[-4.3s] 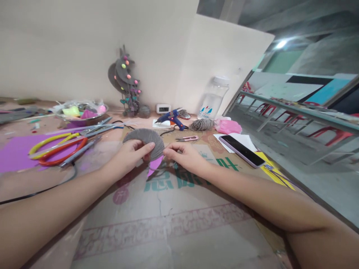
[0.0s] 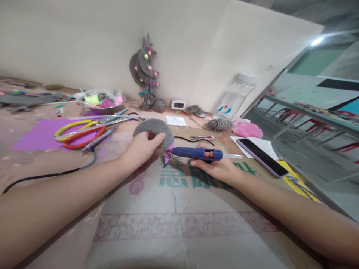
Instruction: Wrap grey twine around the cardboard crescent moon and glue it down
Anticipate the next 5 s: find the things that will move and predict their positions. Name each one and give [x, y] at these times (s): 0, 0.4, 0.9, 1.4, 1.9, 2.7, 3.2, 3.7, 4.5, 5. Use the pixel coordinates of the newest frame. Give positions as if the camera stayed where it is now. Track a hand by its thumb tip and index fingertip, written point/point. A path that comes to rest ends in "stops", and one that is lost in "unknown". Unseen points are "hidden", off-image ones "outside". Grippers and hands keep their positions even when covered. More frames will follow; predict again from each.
blue hot glue gun: [197, 154] [197, 154] [198, 155] [198, 154] [198, 153] [200, 150] [201, 148] [202, 146] [213, 130] [191, 106]
right hand: [190, 161]/[197, 160] [189, 161]/[198, 160] [190, 161]/[197, 160] [189, 161]/[196, 161] [190, 160]/[198, 160] [193, 156]/[199, 155] [193, 154]/[199, 153] [194, 152]/[198, 149] [207, 135]/[204, 143] [191, 112]/[191, 111]

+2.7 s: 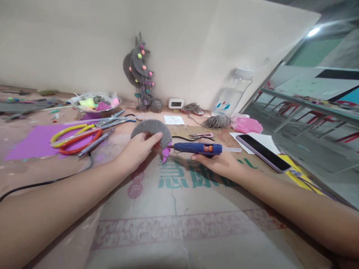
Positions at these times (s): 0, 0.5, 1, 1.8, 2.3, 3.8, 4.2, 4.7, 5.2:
twine-wrapped crescent moon: [159, 128] [159, 127] [159, 128] [159, 127] [161, 128] [164, 131] stops
blue hot glue gun: [199, 149] [200, 147] [200, 145] [210, 127] [188, 105] [185, 113] stops
left hand: [163, 133]/[161, 143] [163, 133]/[161, 143] [164, 133]/[161, 141] [163, 131]/[160, 143] [164, 132]/[160, 144] [169, 137]/[165, 148] [169, 136]/[167, 146] [171, 140]/[167, 150] [169, 137]/[166, 147]
right hand: [191, 155]/[198, 153] [192, 153]/[198, 151] [192, 151]/[197, 148] [205, 133]/[202, 141] [188, 110]/[189, 110] [182, 146]/[183, 149] [182, 146]/[183, 149] [182, 146]/[182, 150] [186, 144]/[185, 141]

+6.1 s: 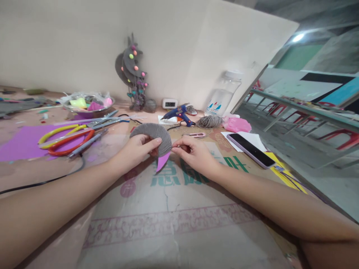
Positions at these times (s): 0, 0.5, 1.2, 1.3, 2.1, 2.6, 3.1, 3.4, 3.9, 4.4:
small pink thread snips: [195, 135] [195, 135] [195, 135] [195, 135] [195, 135] [192, 134] [190, 133] [201, 111] [179, 150] [176, 150]
left hand: [164, 139]/[161, 149] [164, 140]/[159, 150] [165, 141]/[157, 153] [165, 141]/[157, 152] [165, 139]/[157, 151] [163, 140]/[155, 152] stops
right hand: [173, 148]/[172, 149] [174, 146]/[171, 151] [174, 143]/[172, 150] [173, 146]/[172, 150] [184, 139]/[177, 139] [187, 137]/[183, 139] [193, 134]/[188, 135] [202, 115]/[200, 119] [182, 154]/[178, 148] [180, 152]/[177, 148]

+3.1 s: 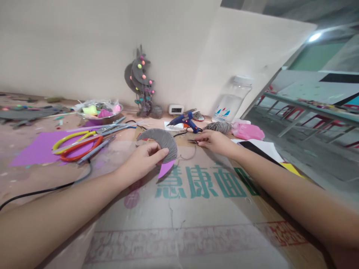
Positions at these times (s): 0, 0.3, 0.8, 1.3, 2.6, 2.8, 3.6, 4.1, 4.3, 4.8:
small pink thread snips: [196, 141] [208, 119] [184, 161] [182, 160] [189, 139] [194, 140] stops
right hand: [199, 143]/[194, 143] [209, 123]/[206, 128] [188, 165]/[184, 158] [185, 163]/[182, 158] [195, 139]/[190, 130] [187, 142]/[181, 140] [179, 147]/[179, 156] [177, 148]/[178, 157] [178, 147]/[179, 157] [178, 148]/[176, 155]

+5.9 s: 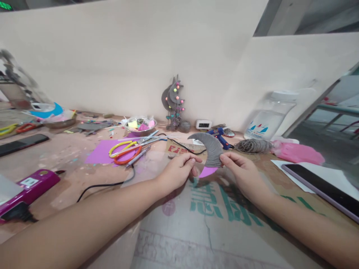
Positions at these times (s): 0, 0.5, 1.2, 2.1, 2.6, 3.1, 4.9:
twine-wrapped crescent moon: [212, 146] [201, 157] [199, 156] [201, 157] [200, 157] [199, 157] [198, 155]
left hand: [196, 160]/[201, 162] [205, 165]/[195, 175] [199, 163]/[195, 175] [199, 165]/[193, 174] [199, 165]/[193, 175] [201, 162]/[193, 173] [199, 160]/[193, 172]
right hand: [219, 156]/[217, 163] [211, 166]/[212, 175] [210, 166]/[210, 173] [207, 166]/[209, 175] [207, 167]/[209, 175] [211, 164]/[212, 175] [224, 153]/[218, 157]

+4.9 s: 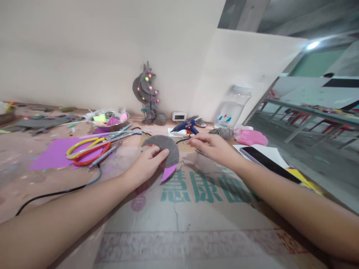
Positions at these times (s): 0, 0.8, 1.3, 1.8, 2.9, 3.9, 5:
small pink thread snips: [196, 146] [209, 156] [203, 153] [214, 135] [187, 163] [186, 164] [200, 148]
right hand: [192, 141]/[188, 145] [177, 166]/[175, 169] [206, 154]/[205, 151] [219, 135]/[212, 135] [188, 165]/[188, 161] [190, 165]/[188, 163] [202, 143]/[200, 140]

